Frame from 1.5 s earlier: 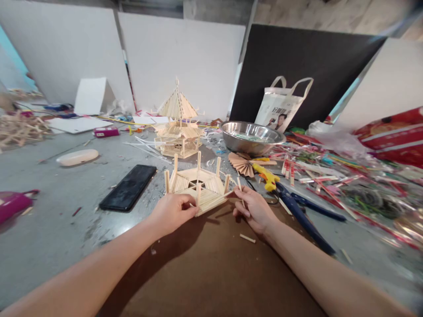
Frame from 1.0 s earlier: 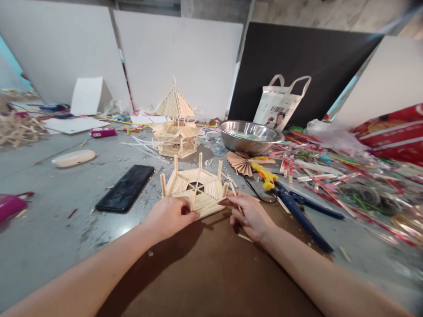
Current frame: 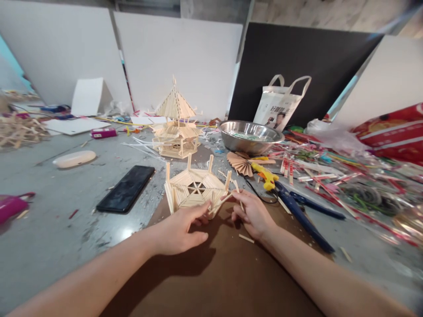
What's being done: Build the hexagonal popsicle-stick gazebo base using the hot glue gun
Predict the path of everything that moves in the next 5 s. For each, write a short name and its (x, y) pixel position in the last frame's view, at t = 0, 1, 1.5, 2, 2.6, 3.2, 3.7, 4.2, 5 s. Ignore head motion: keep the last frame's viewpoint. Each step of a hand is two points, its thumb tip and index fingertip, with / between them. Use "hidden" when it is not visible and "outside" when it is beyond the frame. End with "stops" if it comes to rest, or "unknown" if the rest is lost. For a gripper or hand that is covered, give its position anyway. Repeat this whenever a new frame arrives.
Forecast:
pair of thin wooden sticks: (223, 200) (223, 200) (221, 203) (220, 204) (219, 206) (216, 214) (214, 222) (213, 224) (227, 197)
left hand: (207, 235)/(215, 202) (190, 215)/(178, 232) (178, 189)/(182, 181) (181, 191)/(184, 187) (181, 192)/(181, 195) (173, 183)/(179, 182) (169, 176)/(175, 172) (171, 176)/(173, 166) (180, 189)/(174, 166)
right hand: (232, 191)/(231, 195) (232, 192)/(231, 195) (231, 192)/(233, 197) (231, 192)/(231, 196) (230, 193)/(231, 197) (226, 198)/(230, 201) (222, 205)/(225, 206) (221, 205)/(223, 207) (243, 184)/(239, 188)

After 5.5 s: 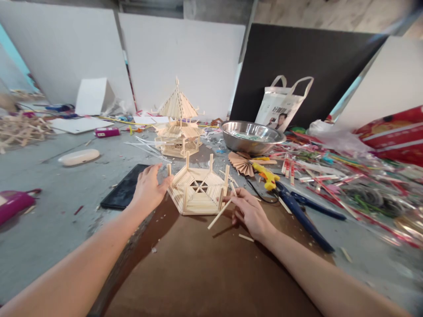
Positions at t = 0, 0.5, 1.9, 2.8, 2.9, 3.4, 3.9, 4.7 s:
pair of thin wooden sticks: (221, 212) (219, 215) (218, 216) (226, 198) (228, 196) (228, 200) (221, 206) (207, 202)
left hand: (171, 176)/(161, 165) (165, 171)/(164, 169) (187, 193)/(179, 200) (184, 191)/(176, 199) (187, 195)/(181, 201) (200, 245)/(216, 208) (195, 234)/(207, 225) (188, 203)/(193, 197)
right hand: (230, 196)/(232, 199) (229, 197)/(229, 199) (227, 198)/(227, 201) (237, 187)/(233, 188) (240, 185)/(237, 189) (239, 187)/(240, 191) (233, 191)/(233, 194) (233, 191)/(234, 194)

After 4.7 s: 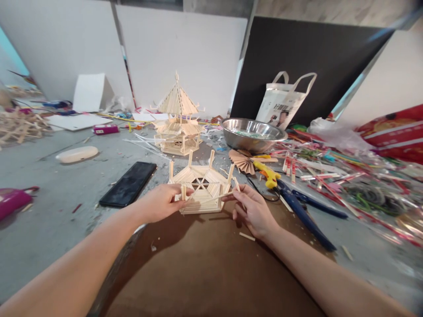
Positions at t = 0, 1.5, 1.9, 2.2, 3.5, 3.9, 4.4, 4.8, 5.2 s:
pair of thin wooden sticks: (208, 201) (208, 204) (207, 203) (209, 203) (209, 209) (211, 206) (217, 221) (216, 225) (215, 225)
left hand: (188, 201)/(194, 196) (193, 207)/(195, 206) (193, 206)/(193, 207) (196, 207)/(196, 209) (198, 210)/(200, 204) (191, 194)/(181, 209) (208, 207)/(208, 209) (216, 212)/(210, 225) (216, 213)/(210, 224)
right hand: (234, 189)/(235, 193) (225, 198)/(230, 201) (224, 199)/(227, 202) (234, 198)/(232, 198) (218, 211)/(215, 210) (215, 214)/(213, 219) (214, 220)/(209, 226) (213, 220)/(204, 223) (210, 221)/(203, 225)

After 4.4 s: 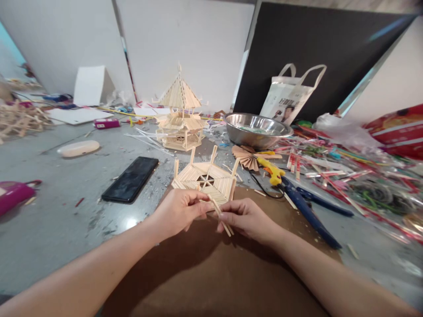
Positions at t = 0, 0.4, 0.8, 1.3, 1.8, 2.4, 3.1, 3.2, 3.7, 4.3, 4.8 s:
pair of thin wooden sticks: (221, 217) (220, 221) (219, 221) (218, 221) (216, 222) (228, 202) (215, 209) (216, 209) (211, 210) stops
left hand: (212, 203)/(212, 205) (221, 209)/(214, 221) (220, 209)/(213, 220) (218, 205)/(211, 216) (220, 212)/(211, 224) (223, 214)/(220, 223) (219, 225)/(209, 234) (220, 227)/(211, 235) (193, 204)/(190, 206) (200, 208)/(199, 209) (200, 207)/(198, 210)
right hand: (218, 216)/(213, 222) (217, 217)/(207, 219) (214, 217)/(207, 221) (218, 221)/(210, 226) (216, 229)/(215, 234) (222, 205)/(221, 212) (223, 225)/(211, 216) (221, 226)/(211, 218) (223, 211)/(216, 207) (219, 208)/(214, 204) (220, 208)/(214, 204)

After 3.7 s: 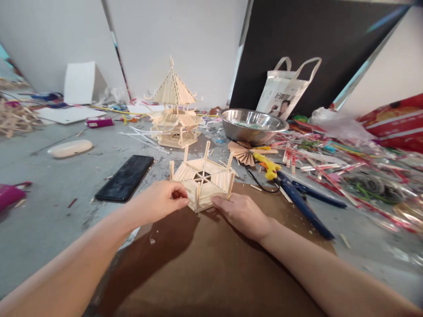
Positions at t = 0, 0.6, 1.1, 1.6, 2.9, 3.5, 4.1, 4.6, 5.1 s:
pair of thin wooden sticks: (207, 206) (205, 205) (205, 206) (205, 205) (204, 207) (201, 207) (201, 208) (227, 198) (237, 197)
left hand: (188, 201)/(185, 203) (195, 204)/(194, 205) (195, 203)/(193, 206) (195, 205)/(190, 208) unknown
right hand: (219, 206)/(212, 202) (215, 204)/(209, 200) (215, 204)/(210, 200) (216, 203)/(211, 202) (218, 210)/(210, 205) (215, 210)/(206, 202) (214, 210)/(206, 202) (225, 196)/(222, 197) (239, 201)/(237, 199)

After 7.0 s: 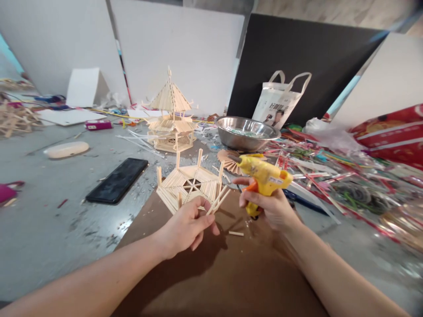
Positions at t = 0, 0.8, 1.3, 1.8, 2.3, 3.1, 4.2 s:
pair of thin wooden sticks: (219, 201) (223, 214) (225, 209) (214, 195) (211, 186) stops
yellow hot glue gun: (264, 176) (246, 185) (252, 180) (261, 190) (256, 201) (251, 201) (252, 201)
left hand: (218, 214)/(211, 215) (221, 226)/(216, 233) (219, 220)/(216, 233) (212, 205)/(214, 216) (209, 202)/(210, 215) stops
right hand: (245, 192)/(245, 187) (230, 201)/(235, 201) (237, 193)/(239, 193) (246, 202)/(248, 194) (247, 213)/(250, 207) (242, 213)/(248, 208) (241, 213)/(253, 211)

